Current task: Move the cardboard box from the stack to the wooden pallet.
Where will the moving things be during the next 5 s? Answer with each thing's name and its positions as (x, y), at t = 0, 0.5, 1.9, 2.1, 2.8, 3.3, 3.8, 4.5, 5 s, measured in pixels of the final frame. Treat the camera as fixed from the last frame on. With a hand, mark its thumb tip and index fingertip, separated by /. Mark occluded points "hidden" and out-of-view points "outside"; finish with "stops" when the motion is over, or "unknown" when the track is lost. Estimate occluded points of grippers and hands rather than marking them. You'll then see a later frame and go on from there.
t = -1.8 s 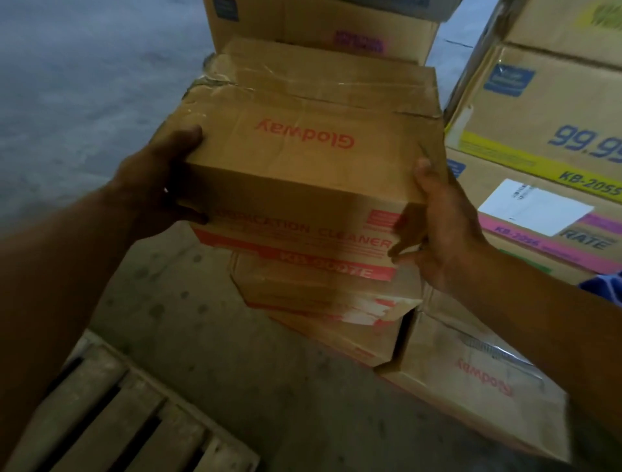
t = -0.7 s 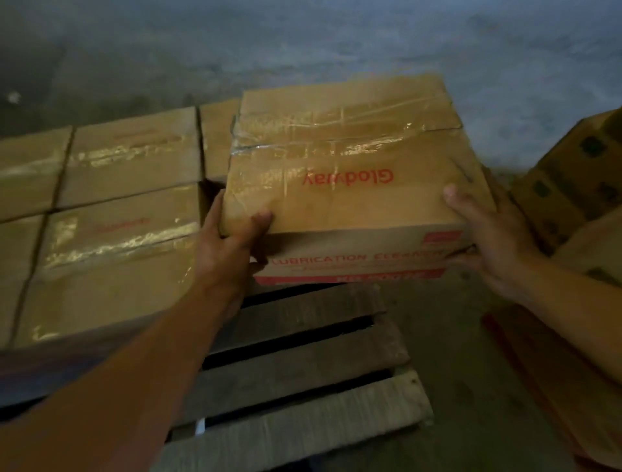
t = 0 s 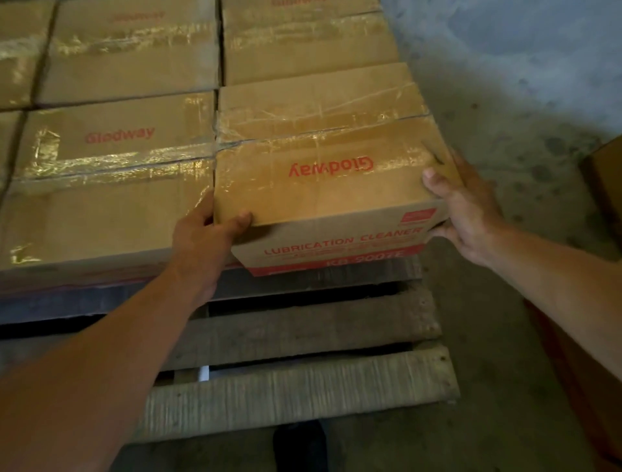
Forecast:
cardboard box with red Glodway print: (326, 165) (320, 168) hidden hidden hidden (321, 192) stops
left hand: (249, 213)/(238, 184) (258, 224)/(216, 191) outside outside outside outside/(608, 366) outside outside outside
right hand: (422, 172)/(439, 147) (405, 191)/(418, 169) outside outside outside outside outside outside outside

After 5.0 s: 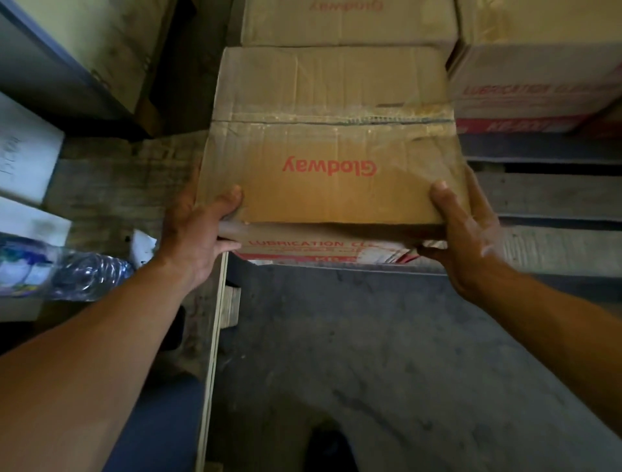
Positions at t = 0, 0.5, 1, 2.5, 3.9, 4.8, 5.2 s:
cardboard box with red Glodway print: (335, 154) (353, 152) (349, 156) hidden hidden (257, 149) (257, 149)
cardboard box with red Glodway print: outside outside outside outside outside outside (589, 197)
left hand: (241, 192)/(226, 169) (258, 199)/(235, 168) (257, 196)/(238, 169) outside outside outside outside
right hand: (434, 184)/(457, 162) (456, 193)/(483, 172) (452, 197)/(479, 179) unknown

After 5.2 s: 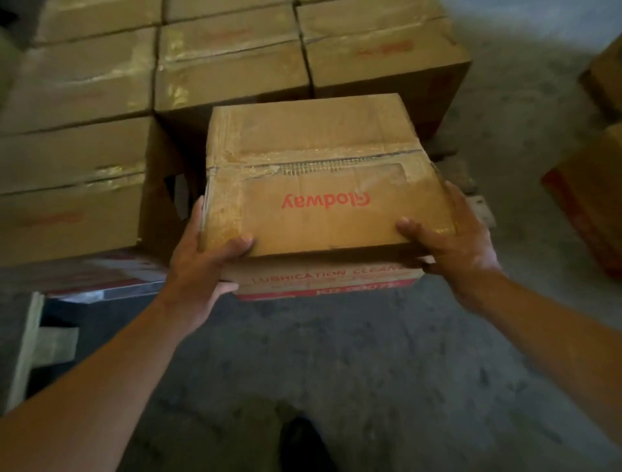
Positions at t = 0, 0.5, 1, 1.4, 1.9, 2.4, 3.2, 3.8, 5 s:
cardboard box with red Glodway print: (321, 195) (271, 184) (277, 174) (278, 174) (233, 185) stops
cardboard box with red Glodway print: (591, 200) (591, 200) (591, 200) (591, 200) (591, 200) (591, 200) outside outside outside
left hand: (254, 236)/(217, 193) (181, 226)/(144, 200) (184, 220)/(152, 202) (184, 221)/(152, 205) (298, 189)/(280, 170) outside/(593, 117) outside outside (585, 150)/(541, 109)
right hand: (400, 221)/(440, 181) (291, 209)/(338, 174) (289, 201)/(334, 172) (296, 200)/(334, 171) (404, 184)/(433, 164) outside outside outside outside

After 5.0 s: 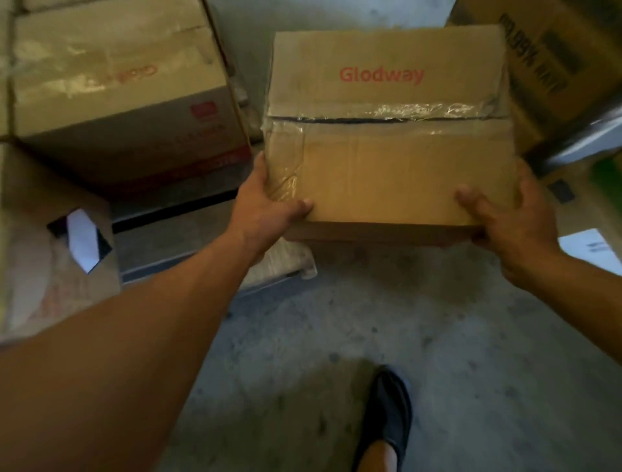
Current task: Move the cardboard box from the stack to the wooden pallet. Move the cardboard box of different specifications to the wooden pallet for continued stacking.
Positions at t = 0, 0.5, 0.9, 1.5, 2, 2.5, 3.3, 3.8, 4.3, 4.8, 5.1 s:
cardboard box with red Glodway print: (389, 134) (295, 188) (193, 199) (188, 191) (187, 193) (172, 179) stops
left hand: (314, 199)/(274, 148) (178, 291)/(124, 224) (71, 330)/(8, 281) (90, 291)/(54, 303) (79, 298)/(40, 302) unknown
right hand: (460, 182)/(505, 152) (345, 257)/(413, 209) (238, 239)/(290, 190) (227, 218)/(270, 182) (233, 218)/(274, 180) unknown

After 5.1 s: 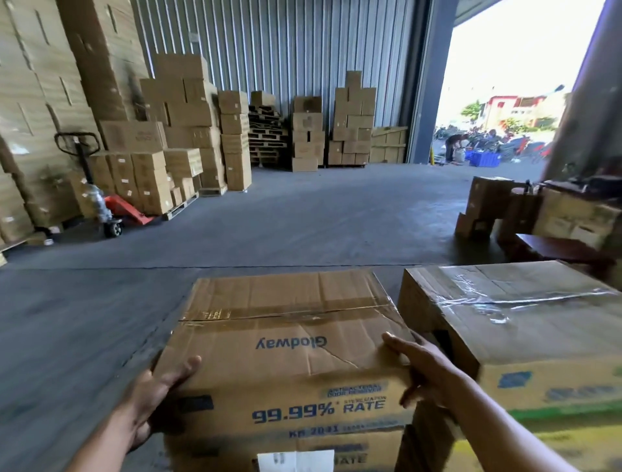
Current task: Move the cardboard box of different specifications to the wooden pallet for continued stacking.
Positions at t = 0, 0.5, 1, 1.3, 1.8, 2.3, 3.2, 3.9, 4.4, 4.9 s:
cardboard box with blue Glodway print: (290, 350) (261, 296) (79, 445) hidden hidden hidden hidden hidden hidden hidden
left hand: (201, 357)/(181, 362) (163, 343)/(131, 332) unknown
right hand: (381, 341)/(391, 332) (354, 269)/(357, 261) (298, 330)/(262, 307) outside unknown

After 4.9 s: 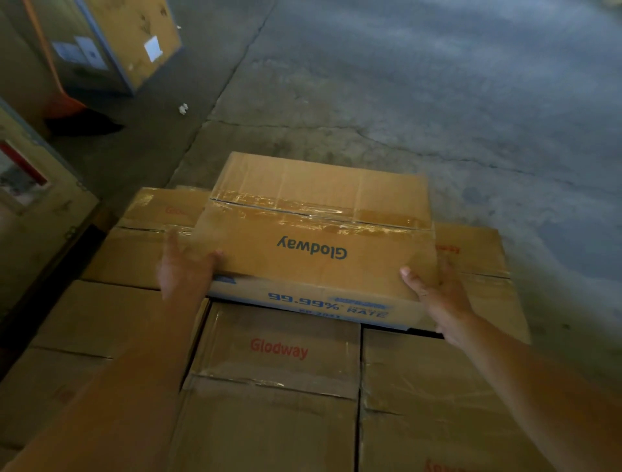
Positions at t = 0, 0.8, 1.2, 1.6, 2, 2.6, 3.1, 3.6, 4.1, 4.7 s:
cardboard box with blue Glodway print: (319, 238) (288, 236) stops
blue-print Glodway box with white label: outside outside outside outside outside outside outside outside outside (533, 270)

